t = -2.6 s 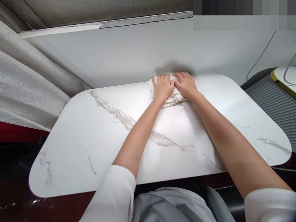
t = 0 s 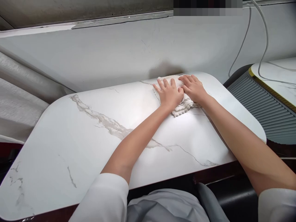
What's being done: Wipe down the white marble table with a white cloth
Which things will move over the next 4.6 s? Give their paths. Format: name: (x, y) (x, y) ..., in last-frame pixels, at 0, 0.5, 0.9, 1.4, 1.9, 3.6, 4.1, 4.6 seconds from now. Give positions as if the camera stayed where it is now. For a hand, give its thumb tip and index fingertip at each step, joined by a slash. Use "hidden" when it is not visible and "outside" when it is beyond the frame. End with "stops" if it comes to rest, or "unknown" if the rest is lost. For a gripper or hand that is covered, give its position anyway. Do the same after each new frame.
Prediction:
white cloth with scalloped edges: (178, 96) (176, 88) (180, 86) (198, 84) (216, 100) (211, 99) (198, 87) (185, 86)
left hand: (178, 88)/(172, 81) (175, 78)/(170, 73) (178, 76)/(173, 72) (198, 76)/(192, 72) (218, 92)/(208, 84) (216, 91)/(207, 83) (200, 77)/(194, 73) (186, 77)/(180, 73)
right hand: (182, 85)/(177, 81) (179, 75)/(175, 71) (181, 73)/(179, 70) (201, 71)/(199, 69) (221, 89)/(217, 82) (218, 89)/(217, 81) (202, 76)/(201, 71) (188, 78)/(186, 71)

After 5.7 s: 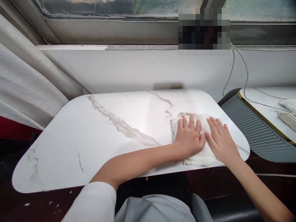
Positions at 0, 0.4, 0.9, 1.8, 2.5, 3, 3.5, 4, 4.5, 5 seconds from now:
white cloth with scalloped edges: (200, 139) (186, 150) (173, 138) (162, 101) (148, 101) (152, 121) (148, 154) (140, 147) (137, 112) (132, 100)
left hand: (203, 133)/(198, 120) (191, 142)/(187, 130) (177, 130)/(175, 118) (161, 92)/(160, 90) (146, 93)/(146, 89) (152, 112)/(150, 105) (146, 144)/(147, 131) (134, 136)/(136, 125) (134, 103)/(133, 100) (129, 93)/(131, 90)
right hand: (206, 132)/(205, 119) (194, 142)/(196, 128) (179, 126)/(181, 116) (167, 93)/(168, 89) (151, 94)/(153, 89) (156, 115)/(160, 106) (149, 150)/(149, 133) (137, 141)/(135, 127) (141, 103)/(142, 98) (135, 93)/(137, 91)

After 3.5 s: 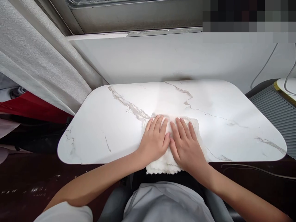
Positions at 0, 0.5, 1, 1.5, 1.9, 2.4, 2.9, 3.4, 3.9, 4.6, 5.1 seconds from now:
white cloth with scalloped edges: (170, 143) (160, 136) (154, 103) (149, 91) (141, 93) (139, 113) (129, 143) (107, 149) (117, 109) (121, 92) (109, 91)
left hand: (167, 133)/(167, 121) (155, 125)/(155, 115) (152, 94)/(151, 91) (147, 84)/(148, 81) (139, 85)/(139, 81) (138, 105)/(136, 98) (128, 134)/(129, 120) (106, 137)/(111, 124) (114, 99)/(118, 94) (117, 82)/(121, 81) (105, 83)/(109, 81)
right hand: (171, 139)/(170, 122) (158, 130)/(155, 116) (159, 94)/(160, 89) (153, 84)/(154, 82) (145, 84)/(145, 81) (143, 105)/(141, 98) (131, 143)/(130, 125) (101, 156)/(107, 129) (114, 103)/(119, 94) (121, 84)/(124, 82) (108, 85)/(112, 82)

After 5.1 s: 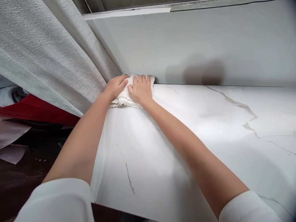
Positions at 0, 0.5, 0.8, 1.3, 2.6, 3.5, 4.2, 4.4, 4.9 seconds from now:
white cloth with scalloped edges: (129, 91) (121, 98) (119, 111) (106, 158) (125, 103) (145, 106) (154, 191) (165, 192) (164, 121)
left hand: (126, 80)/(130, 78) (116, 89)/(120, 83) (114, 101)/(118, 95) (102, 146)/(108, 130) (121, 93)/(123, 87) (145, 98)/(147, 90) (149, 178)/(148, 153) (161, 181)/(158, 155) (163, 111)/(165, 103)
right hand: (130, 84)/(135, 79) (119, 95)/(124, 86) (117, 109)/(122, 97) (102, 160)/(107, 136) (123, 99)/(123, 92) (147, 107)/(146, 95) (157, 204)/(150, 168) (170, 199)/(161, 170) (168, 112)/(163, 103)

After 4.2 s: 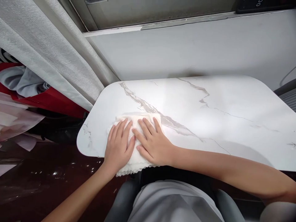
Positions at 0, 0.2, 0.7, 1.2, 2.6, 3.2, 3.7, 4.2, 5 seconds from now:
white cloth with scalloped edges: (136, 143) (144, 144) (147, 105) (158, 88) (174, 119) (199, 149) (195, 124) (186, 90) (208, 88)
left hand: (133, 136)/(133, 123) (140, 136)/(139, 123) (144, 97)/(146, 92) (155, 81)/(158, 78) (172, 111)/(169, 101) (199, 142)/(192, 125) (196, 115)/(195, 104) (185, 79)/(186, 79) (209, 78)/(209, 76)
right hand: (137, 148)/(134, 130) (146, 145)/(142, 133) (147, 97)/(145, 92) (160, 79)/(157, 77) (175, 111)/(170, 103) (200, 143)/(191, 127) (200, 116)/(195, 106) (188, 81)/(184, 79) (213, 78)/(208, 76)

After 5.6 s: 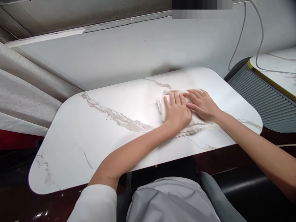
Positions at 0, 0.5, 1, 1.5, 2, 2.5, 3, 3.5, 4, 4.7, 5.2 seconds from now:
white cloth with scalloped edges: (186, 113) (214, 137) (235, 130) (220, 102) (197, 81) (192, 78) (198, 79) (221, 100) (229, 123) (195, 116) (181, 88)
left hand: (187, 105)/(181, 94) (220, 132)/(209, 114) (245, 121)/(235, 107) (224, 91)/(216, 83) (198, 72)/(196, 69) (194, 67)/(192, 65) (200, 71)/(196, 69) (225, 91)/(219, 85) (237, 117)/(229, 103) (198, 109)/(195, 98) (183, 80)/(182, 77)
right hand: (187, 103)/(181, 97) (218, 125)/(206, 111) (245, 115)/(230, 104) (225, 82)/(218, 79) unknown

